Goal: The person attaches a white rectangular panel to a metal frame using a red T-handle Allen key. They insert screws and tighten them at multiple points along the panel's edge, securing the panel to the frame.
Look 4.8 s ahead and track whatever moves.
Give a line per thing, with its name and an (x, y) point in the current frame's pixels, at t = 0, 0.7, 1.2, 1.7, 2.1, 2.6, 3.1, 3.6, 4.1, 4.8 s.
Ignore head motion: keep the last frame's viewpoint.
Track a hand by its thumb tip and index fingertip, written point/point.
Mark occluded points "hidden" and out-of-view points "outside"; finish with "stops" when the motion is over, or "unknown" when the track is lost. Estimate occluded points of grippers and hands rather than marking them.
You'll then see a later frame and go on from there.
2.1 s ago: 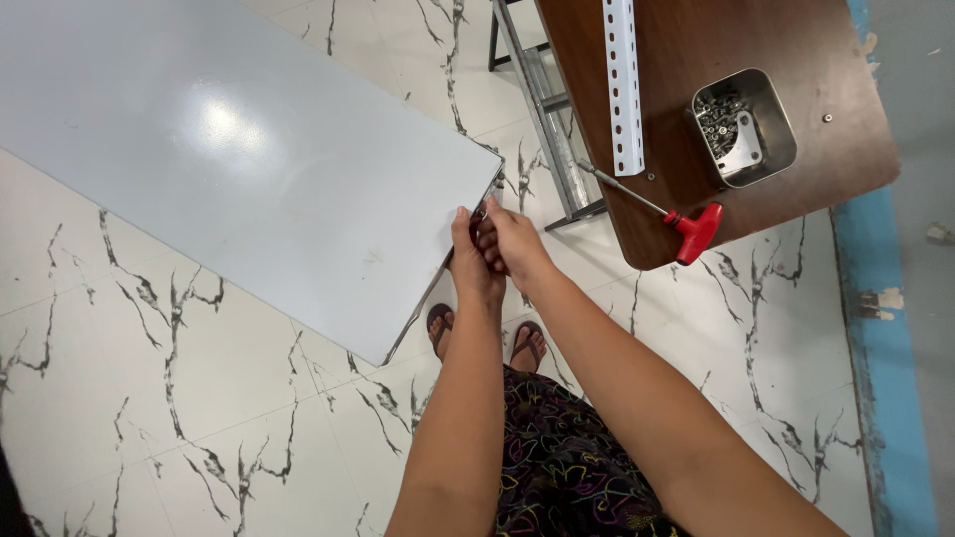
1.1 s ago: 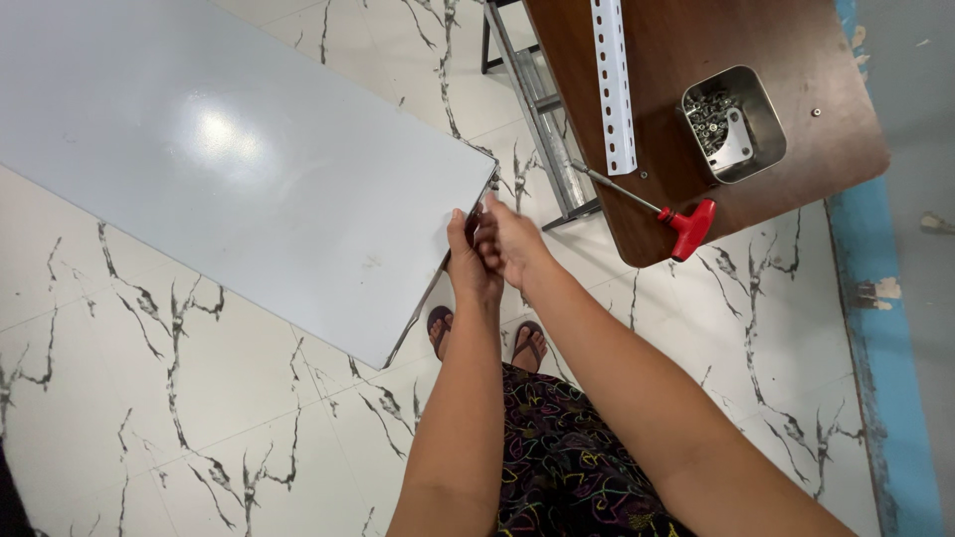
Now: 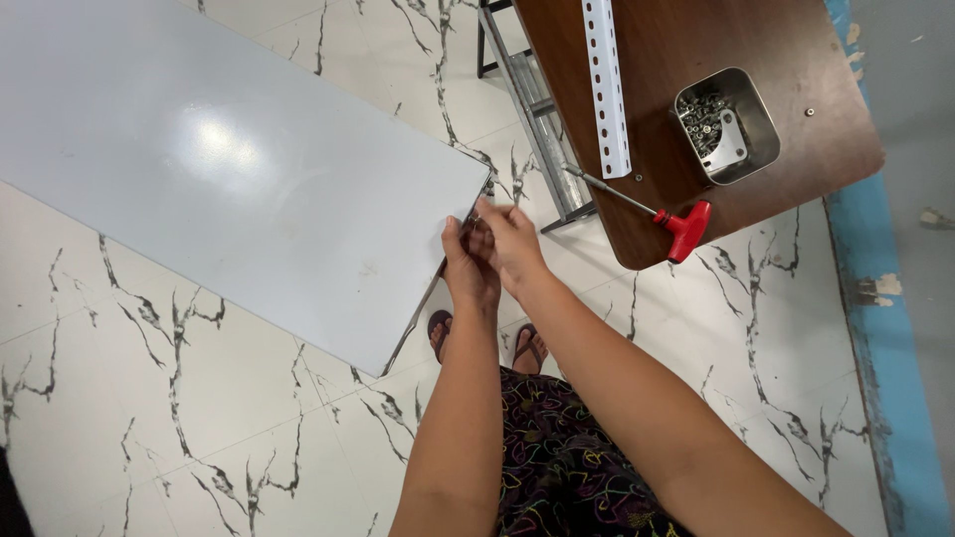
right hand: (486, 205)/(488, 214) (481, 214)/(480, 214) (523, 208)/(532, 197) (670, 144)/(677, 141) (459, 215)/(474, 218) (474, 227)/(490, 218) (475, 229)/(486, 222) (479, 230)/(479, 219) (481, 233)/(481, 229) (560, 201)/(564, 203)

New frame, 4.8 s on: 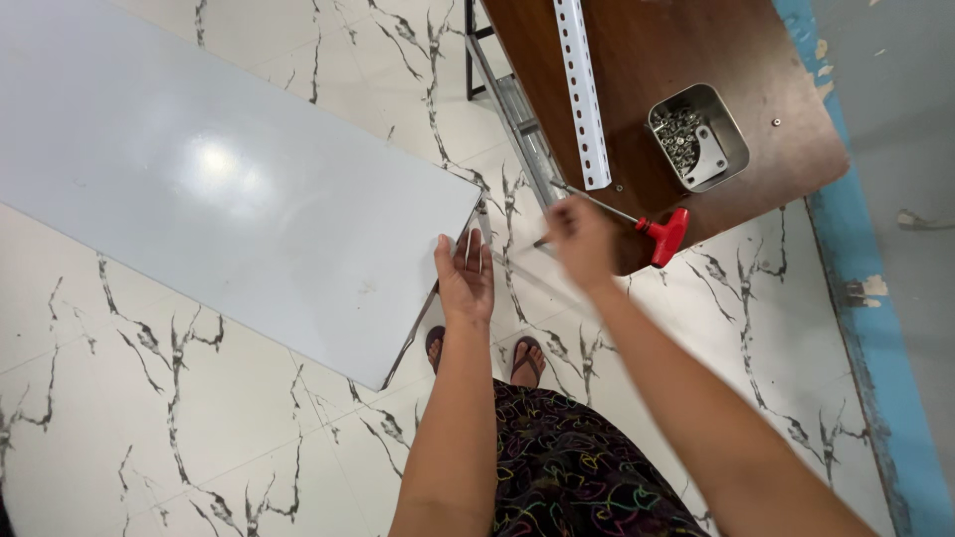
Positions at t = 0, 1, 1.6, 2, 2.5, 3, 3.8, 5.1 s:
left hand: (439, 240)/(455, 235) (476, 233)/(468, 223) (444, 226)/(472, 216) (442, 222)/(477, 215) (444, 223)/(460, 214) (446, 220)/(464, 212) (448, 219)/(478, 219) (448, 224)/(454, 219)
right hand: (549, 213)/(552, 215) (492, 216)/(485, 199) (482, 209)/(479, 216) (487, 209)/(481, 223) (483, 213)/(484, 209) (485, 231)/(475, 216) (478, 211)/(477, 218) (520, 202)/(526, 199)

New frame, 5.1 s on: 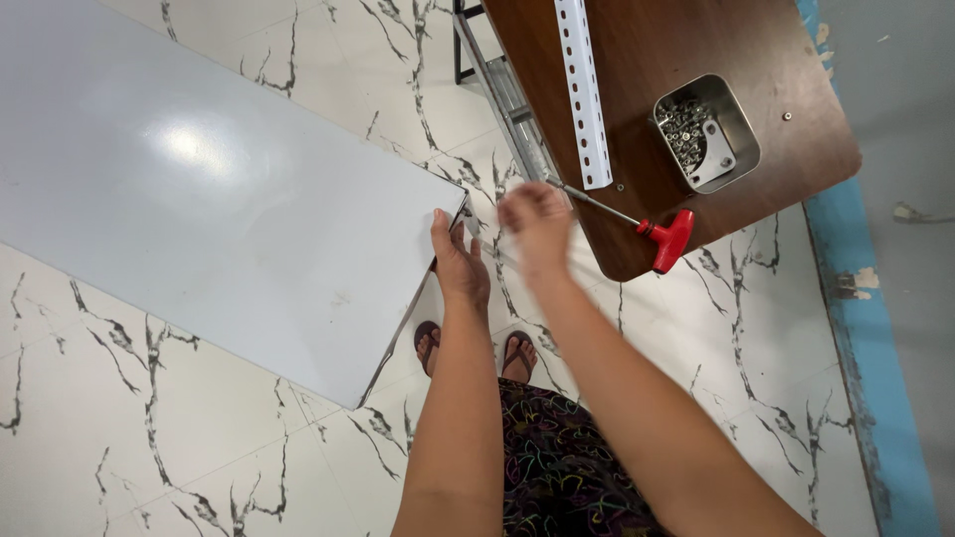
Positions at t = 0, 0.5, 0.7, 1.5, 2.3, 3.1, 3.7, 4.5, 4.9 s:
red T-handle wrench: (643, 227) (643, 227) (643, 227) (643, 227) (643, 227) (643, 227) (643, 227) (638, 233) (597, 286)
left hand: (436, 217)/(443, 210) (432, 223)/(442, 213) (431, 226)/(442, 216) (435, 227)/(447, 213) (422, 238)/(436, 225) (430, 230)/(463, 239) (454, 231)/(444, 228) stops
right hand: (512, 194)/(518, 191) (602, 160)/(603, 152) (476, 215)/(476, 207) (464, 218)/(457, 195) (472, 209)/(460, 190) (460, 243)/(458, 239) (640, 184)/(647, 177) (642, 234)/(667, 223) (614, 271)/(603, 278)

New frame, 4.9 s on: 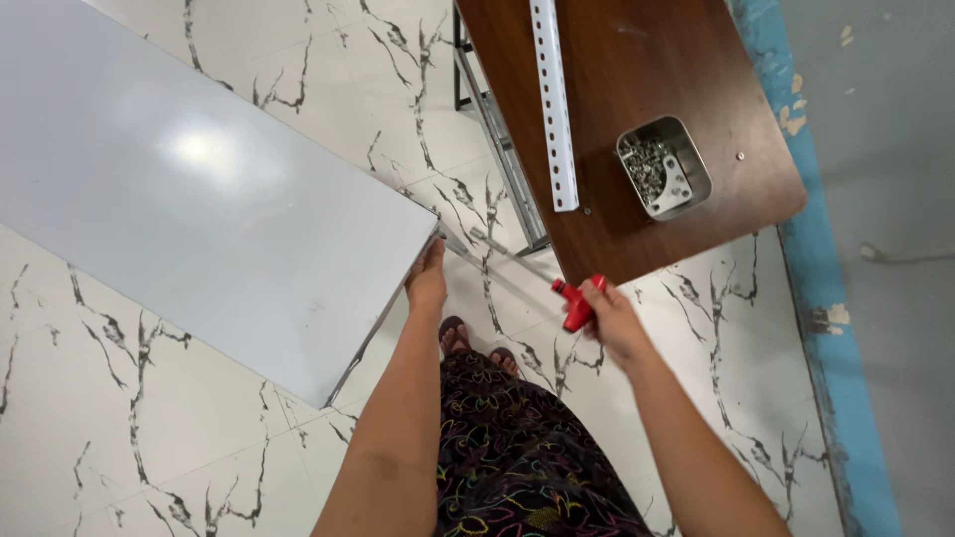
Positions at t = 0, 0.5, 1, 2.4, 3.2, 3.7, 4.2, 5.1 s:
red T-handle wrench: (557, 285) (533, 281) (525, 283) (518, 302) (534, 296) (520, 292) (521, 287) (526, 295)
left hand: (438, 242)/(438, 241) (440, 259)/(440, 258) (436, 263)/(435, 261) (437, 255)/(435, 250) stops
right hand: (590, 282)/(580, 289) (569, 282)/(559, 290) (562, 289)/(551, 301) (554, 299)/(539, 318) (563, 299)/(559, 307) (552, 293)/(544, 303) (533, 307)/(549, 292) (559, 295)/(549, 311)

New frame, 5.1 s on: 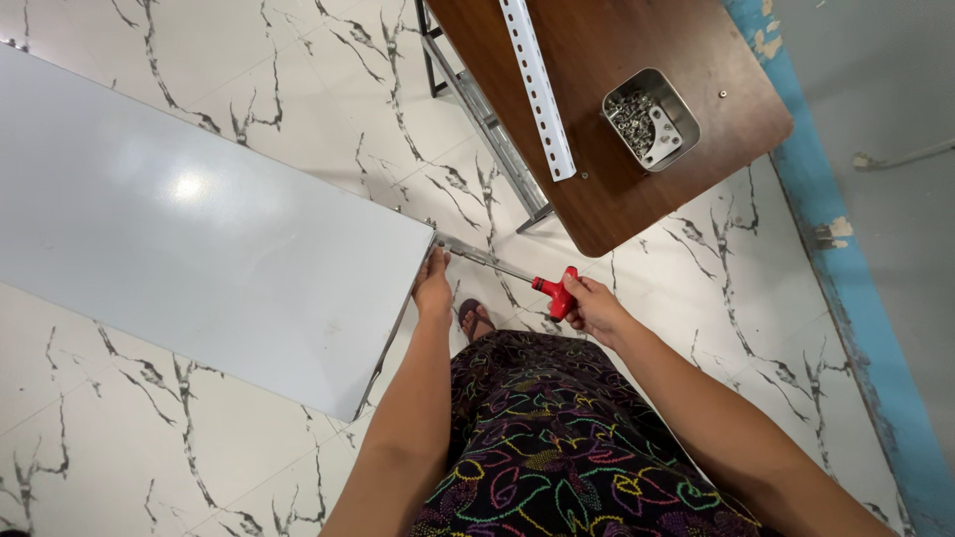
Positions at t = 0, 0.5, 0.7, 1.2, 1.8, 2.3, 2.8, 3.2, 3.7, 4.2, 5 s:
right hand: (567, 273)/(560, 290) (560, 269)/(553, 292) (560, 270)/(553, 295) (550, 292)/(561, 270) (563, 270)/(556, 279) (568, 271)/(561, 288) (551, 288)/(556, 280) (578, 275)/(573, 274) (565, 270)/(554, 279) (551, 290)/(557, 278) (561, 273)/(557, 283)

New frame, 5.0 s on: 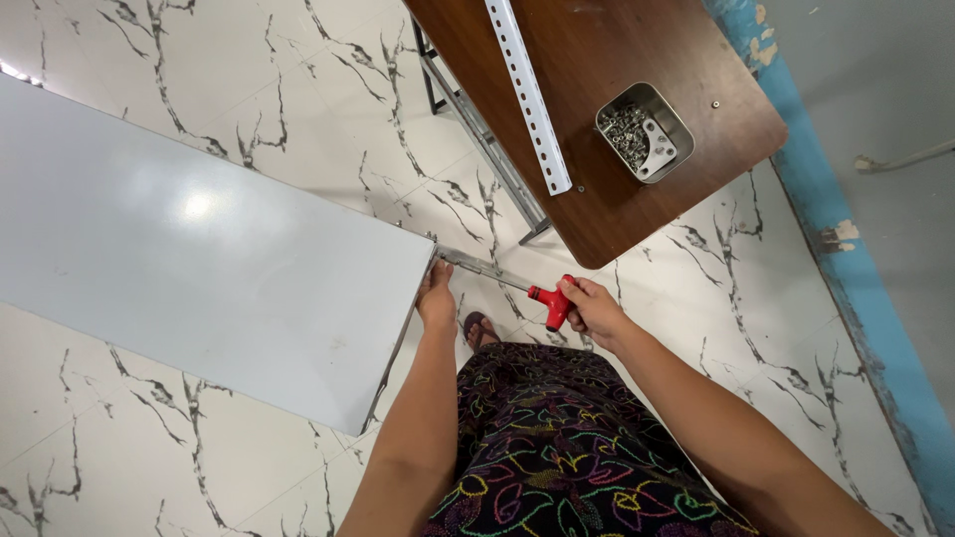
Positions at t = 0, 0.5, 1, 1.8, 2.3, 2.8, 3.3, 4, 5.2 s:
red T-handle wrench: (533, 292) (528, 294) (562, 282) (624, 204) stops
right hand: (562, 282)/(558, 292) (557, 284)/(553, 305) (593, 280)/(592, 270) (662, 200)/(685, 189) (465, 259)/(459, 266) (453, 253)/(453, 247) (448, 254)/(448, 253) (453, 253)/(447, 260) (467, 250)/(459, 255)

